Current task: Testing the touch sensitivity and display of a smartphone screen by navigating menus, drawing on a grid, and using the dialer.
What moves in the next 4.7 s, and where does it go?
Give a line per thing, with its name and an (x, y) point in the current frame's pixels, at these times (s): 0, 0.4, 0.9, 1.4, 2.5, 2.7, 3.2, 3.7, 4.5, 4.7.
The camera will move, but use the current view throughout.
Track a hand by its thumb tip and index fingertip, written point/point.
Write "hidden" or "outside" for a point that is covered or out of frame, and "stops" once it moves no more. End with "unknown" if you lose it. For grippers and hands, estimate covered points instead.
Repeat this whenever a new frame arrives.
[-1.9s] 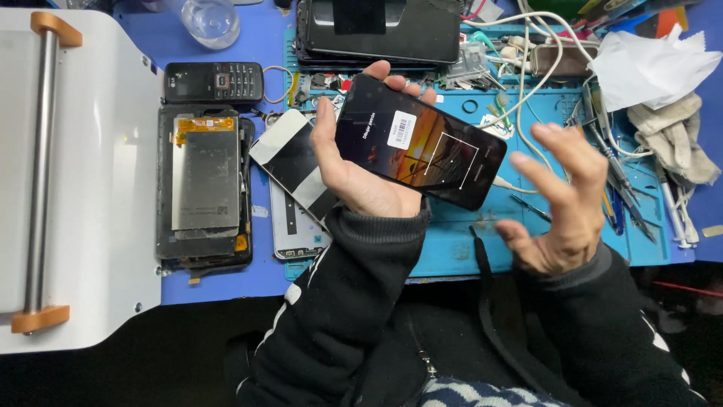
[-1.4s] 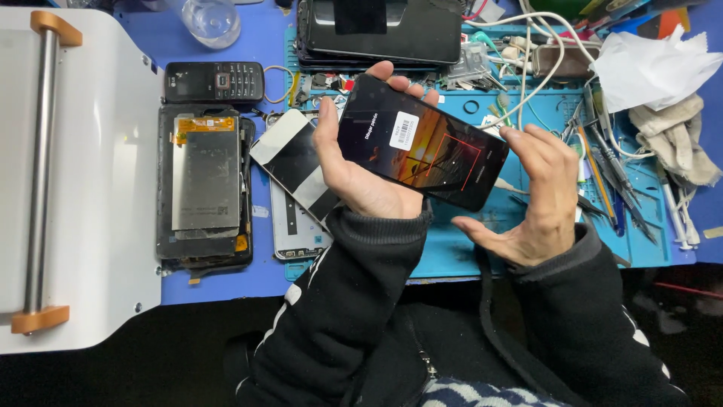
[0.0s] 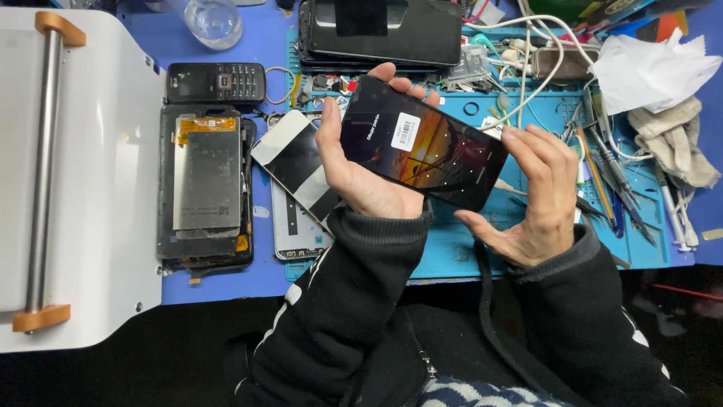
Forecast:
right hand: (459, 209)/(509, 136) (459, 219)/(496, 154) (458, 224)/(477, 166) (448, 218)/(458, 162) (438, 245)/(440, 188) (459, 249)/(461, 196) (479, 209)/(487, 150) (453, 210)/(504, 131) stops

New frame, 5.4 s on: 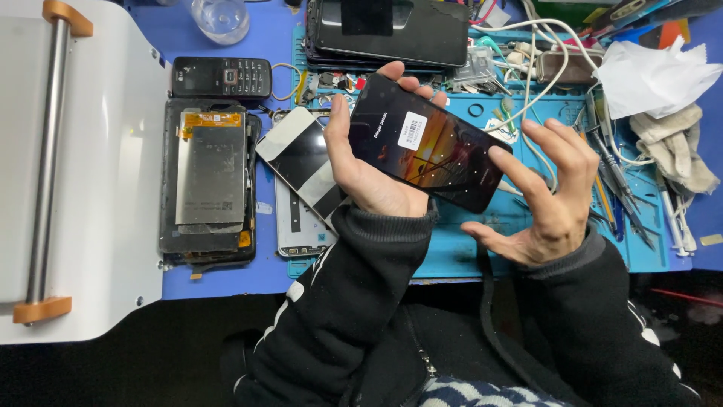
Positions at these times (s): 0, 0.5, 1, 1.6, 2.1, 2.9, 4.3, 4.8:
right hand: (462, 220)/(502, 148) (459, 240)/(476, 187) (429, 246)/(439, 187) (457, 215)/(464, 143) (476, 224)/(507, 147) (459, 206)/(515, 133) (459, 212)/(532, 140) (471, 207)/(535, 142)

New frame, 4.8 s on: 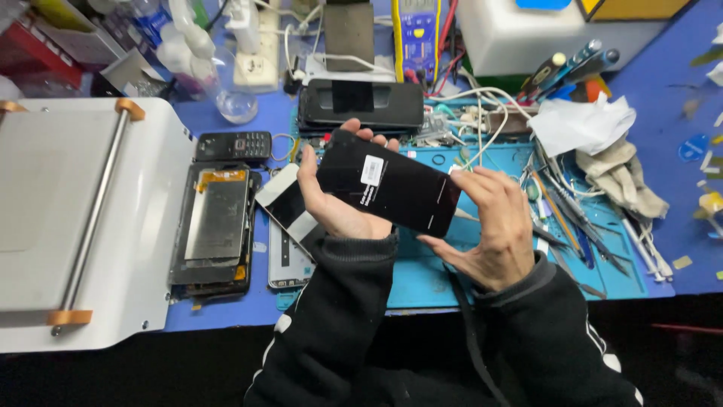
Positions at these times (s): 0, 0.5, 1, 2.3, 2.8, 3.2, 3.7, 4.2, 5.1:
black smartphone with white barcode sticker: (389, 183) (398, 185) (402, 190) (386, 178) (385, 174) (384, 175) (384, 174) (383, 172) (378, 175)
left hand: (303, 149)/(353, 124) (311, 149)/(362, 122) (316, 148)/(367, 123) (303, 152)/(354, 118) (300, 149)/(353, 121) (300, 151)/(353, 123) (286, 163)/(351, 123) (285, 162)/(351, 122) (292, 157)/(356, 122)
right hand: (427, 235)/(457, 174) (434, 237)/(465, 178) (435, 239)/(469, 185) (426, 227)/(458, 183) (433, 227)/(440, 220) (432, 230)/(454, 211) (434, 228)/(449, 213) (432, 229)/(449, 218) (400, 266)/(393, 210)

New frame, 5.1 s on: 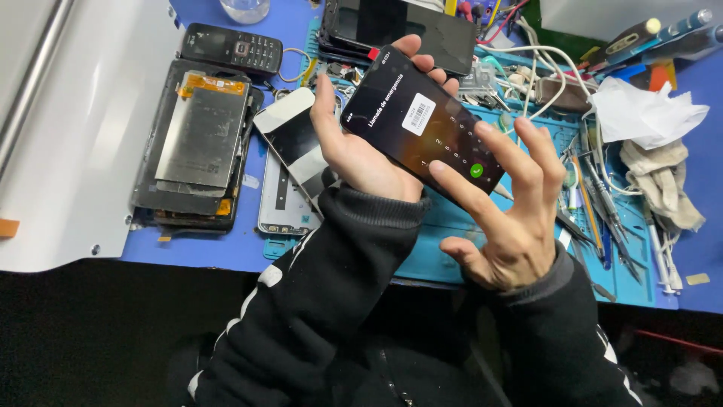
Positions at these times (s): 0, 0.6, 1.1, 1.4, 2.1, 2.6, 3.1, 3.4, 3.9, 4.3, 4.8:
right hand: (437, 242)/(438, 172) (441, 208)/(459, 135) (437, 230)/(449, 174) (437, 217)/(455, 156) (456, 215)/(465, 174) (460, 207)/(480, 155) (478, 192)/(518, 144) (480, 195)/(477, 183) (481, 201)/(473, 184) (484, 206)/(474, 188) (473, 197)/(475, 168)

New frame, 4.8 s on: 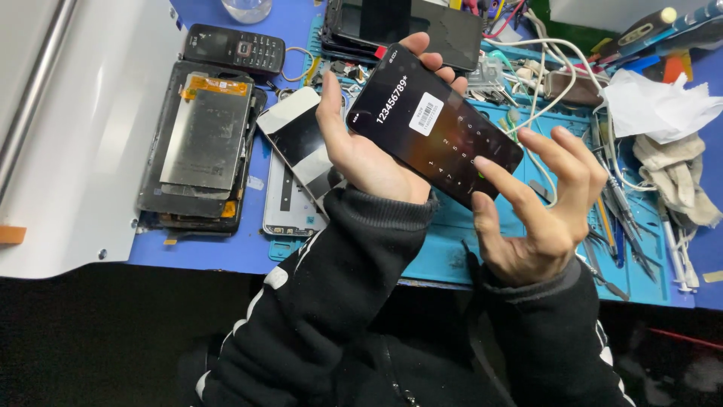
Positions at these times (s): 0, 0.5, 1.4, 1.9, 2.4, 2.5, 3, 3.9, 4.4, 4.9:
left hand: (322, 78)/(418, 45) (321, 75)/(419, 43) (315, 76)/(412, 41) (319, 78)/(414, 44) (319, 77)/(416, 44) (319, 78)/(416, 44) (355, 66)/(416, 44) (330, 75)/(416, 41) stops
right hand: (477, 196)/(478, 166) (501, 185)/(536, 145) (498, 204)/(489, 186) (501, 203)/(491, 185) (502, 182)/(505, 159) (502, 182)/(505, 158) (497, 182)/(512, 155) (499, 179)/(528, 144) (491, 181)/(509, 149) (487, 180)/(506, 149)

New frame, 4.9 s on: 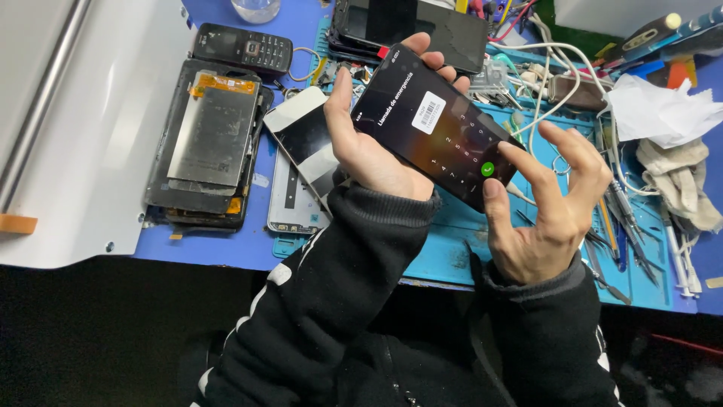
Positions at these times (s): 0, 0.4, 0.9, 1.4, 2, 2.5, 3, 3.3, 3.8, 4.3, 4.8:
right hand: (488, 180)/(507, 149) (489, 183)/(518, 146) (488, 184)/(525, 150) (522, 183)/(526, 165) (508, 181)/(553, 155) (457, 200)/(526, 136) (420, 218)/(432, 161) (449, 202)/(518, 143) (447, 197)/(527, 132) (452, 194)/(529, 134) (453, 193)/(529, 136)

